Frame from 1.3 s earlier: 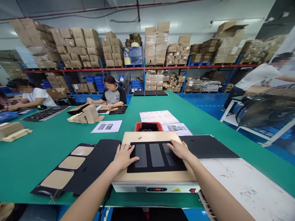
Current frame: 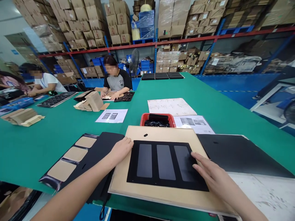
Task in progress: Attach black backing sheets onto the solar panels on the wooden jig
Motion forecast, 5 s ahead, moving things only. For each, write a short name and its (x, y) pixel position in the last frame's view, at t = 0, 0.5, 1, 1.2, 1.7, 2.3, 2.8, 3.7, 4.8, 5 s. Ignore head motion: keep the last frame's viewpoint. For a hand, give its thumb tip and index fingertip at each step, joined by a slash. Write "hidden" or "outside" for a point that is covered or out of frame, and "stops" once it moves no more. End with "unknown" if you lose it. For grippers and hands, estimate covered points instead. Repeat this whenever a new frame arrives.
black three-cell solar panel: (165, 163) (166, 170) (163, 168) (162, 161) (165, 173) (166, 167) (163, 167) (165, 167) (166, 172) (166, 172)
small black oval plug: (146, 135) (146, 135) (146, 135) (146, 135) (146, 135) (146, 135) (144, 137) (154, 147) (152, 156) (152, 156)
left hand: (131, 145)/(132, 150) (149, 204)/(153, 176) (127, 189)/(148, 173) (128, 169)/(138, 153) (146, 169)/(144, 147) (153, 168)/(146, 148) (140, 157)/(139, 145) (141, 161)/(149, 155) (138, 165)/(149, 162) (138, 164)/(149, 159)
right hand: (195, 165)/(191, 154) (188, 176)/(184, 162) (199, 193)/(188, 162) (204, 170)/(196, 166) (184, 164)/(187, 148) (153, 136)/(151, 135) (148, 136)/(146, 137) (156, 146)/(157, 149) (153, 155)/(155, 160) (152, 155)/(155, 160)

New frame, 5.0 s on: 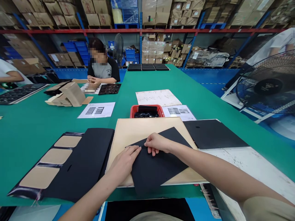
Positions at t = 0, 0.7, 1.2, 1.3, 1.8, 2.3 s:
black three-cell solar panel: (159, 158) (166, 156) (169, 154) (170, 154) (166, 142) (170, 139)
small black oval plug: (145, 145) (145, 146) (146, 145) (146, 145) (142, 134) (142, 133)
left hand: (131, 156)/(141, 149) (130, 155)/(143, 147) (132, 153)/(146, 145) (131, 154)/(145, 146) (137, 147)/(139, 135) (138, 166)/(137, 135)
right hand: (145, 145)/(148, 149) (151, 138)/(152, 141) (153, 137)/(152, 140) (153, 140)/(150, 142) (148, 142)/(144, 136) (172, 165)/(170, 148)

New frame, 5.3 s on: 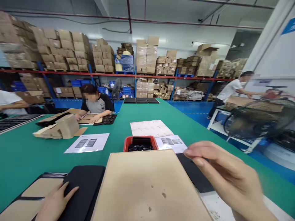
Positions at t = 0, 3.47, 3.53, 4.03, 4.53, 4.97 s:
black three-cell solar panel: (23, 206) outside outside outside (2, 192) (95, 150)

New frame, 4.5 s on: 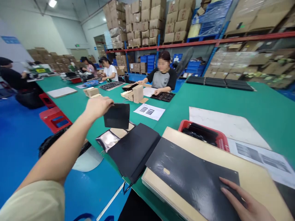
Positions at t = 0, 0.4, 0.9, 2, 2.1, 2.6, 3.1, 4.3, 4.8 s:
black backing sheet with oval slot: hidden (204, 183) (213, 204) hidden hidden hidden hidden hidden hidden
black three-cell solar panel: (118, 116) (168, 115) (208, 163) (210, 182) (210, 182) (207, 181) (206, 180) (207, 185) (203, 180)
left hand: (113, 105)/(111, 106) (161, 111)/(144, 114) (185, 148)/(178, 142) (187, 169)/(182, 164) (187, 169)/(182, 164) (185, 168)/(177, 163) (186, 168)/(175, 162) (168, 145)/(170, 144) (168, 145)/(168, 148)

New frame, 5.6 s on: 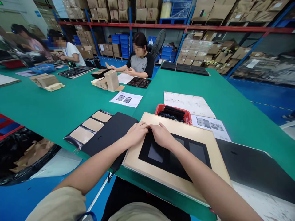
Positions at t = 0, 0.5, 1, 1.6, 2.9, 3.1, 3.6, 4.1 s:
black three-cell solar panel: (175, 153) (178, 153) (178, 152) (180, 152) (179, 153) (179, 153) (180, 160) (185, 152)
left hand: (146, 132)/(148, 134) (149, 136)/(152, 132) (145, 154)/(153, 132) (156, 144)/(151, 131) (148, 129)/(146, 132) (145, 130)/(145, 133) (152, 181)/(168, 166) (151, 151)/(164, 142)
right hand: (154, 131)/(148, 128) (147, 172)/(142, 156) (202, 151)/(202, 141) (222, 189)/(212, 175) (219, 165)/(220, 150) (214, 166)/(209, 155) (208, 170)/(201, 160) (230, 173)/(218, 166)

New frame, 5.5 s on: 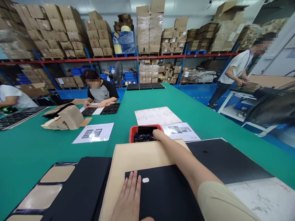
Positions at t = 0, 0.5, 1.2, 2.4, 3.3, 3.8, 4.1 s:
black backing sheet with oval slot: (166, 195) (167, 196) (167, 205) stops
small black oval plug: hidden hidden (137, 156) (146, 154) (138, 157) stops
small black oval plug: hidden hidden (134, 159) (144, 159) (135, 160) stops
left hand: (152, 217)/(142, 178) (152, 216)/(142, 178) (131, 162)/(133, 158) (139, 165)/(147, 163) (128, 171)/(137, 163) (133, 173)/(142, 167) (139, 173)/(140, 166)
right hand: (151, 137)/(152, 135) (150, 137)/(151, 136) (146, 153)/(143, 156) (151, 153)/(147, 154) (145, 151)/(148, 149) (146, 150)/(148, 150) (145, 165)/(145, 166)

